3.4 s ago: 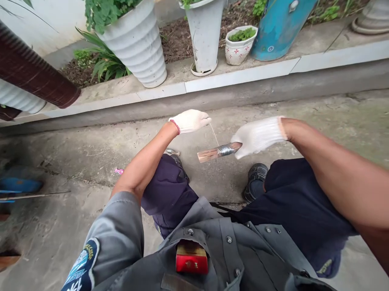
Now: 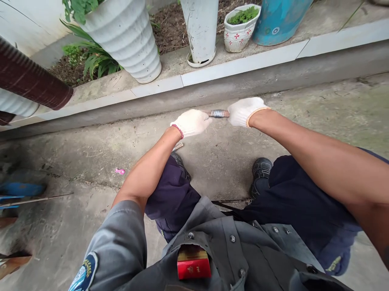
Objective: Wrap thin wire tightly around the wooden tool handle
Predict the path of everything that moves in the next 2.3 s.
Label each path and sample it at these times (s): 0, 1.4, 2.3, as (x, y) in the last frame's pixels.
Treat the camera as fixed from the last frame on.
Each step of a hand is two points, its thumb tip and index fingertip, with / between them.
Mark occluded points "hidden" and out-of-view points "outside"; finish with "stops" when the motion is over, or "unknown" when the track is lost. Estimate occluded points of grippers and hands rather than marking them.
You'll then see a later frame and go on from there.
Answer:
wooden tool handle wrapped with wire: (219, 114) (202, 94) (200, 122)
left hand: (210, 120)/(204, 129) (203, 114)/(200, 122) (196, 114)/(193, 121)
right hand: (229, 125)/(233, 122) (207, 107)/(218, 107) (208, 135)/(219, 127)

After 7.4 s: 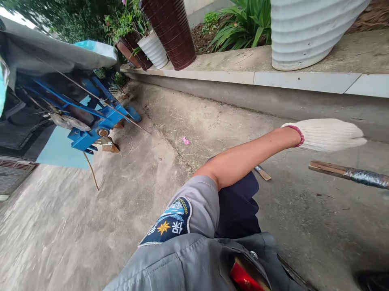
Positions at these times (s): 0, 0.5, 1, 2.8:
short wooden stick with wire coil: hidden hidden (278, 163) (291, 164)

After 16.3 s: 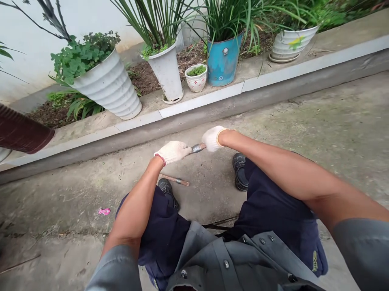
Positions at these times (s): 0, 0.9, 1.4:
wooden tool handle wrapped with wire: (197, 148) (195, 152) (188, 125)
left hand: (191, 150)/(183, 159) (185, 147)/(180, 155) (182, 145)/(180, 153)
right hand: (213, 151)/(212, 149) (211, 155)/(210, 152) (196, 134)/(203, 131)

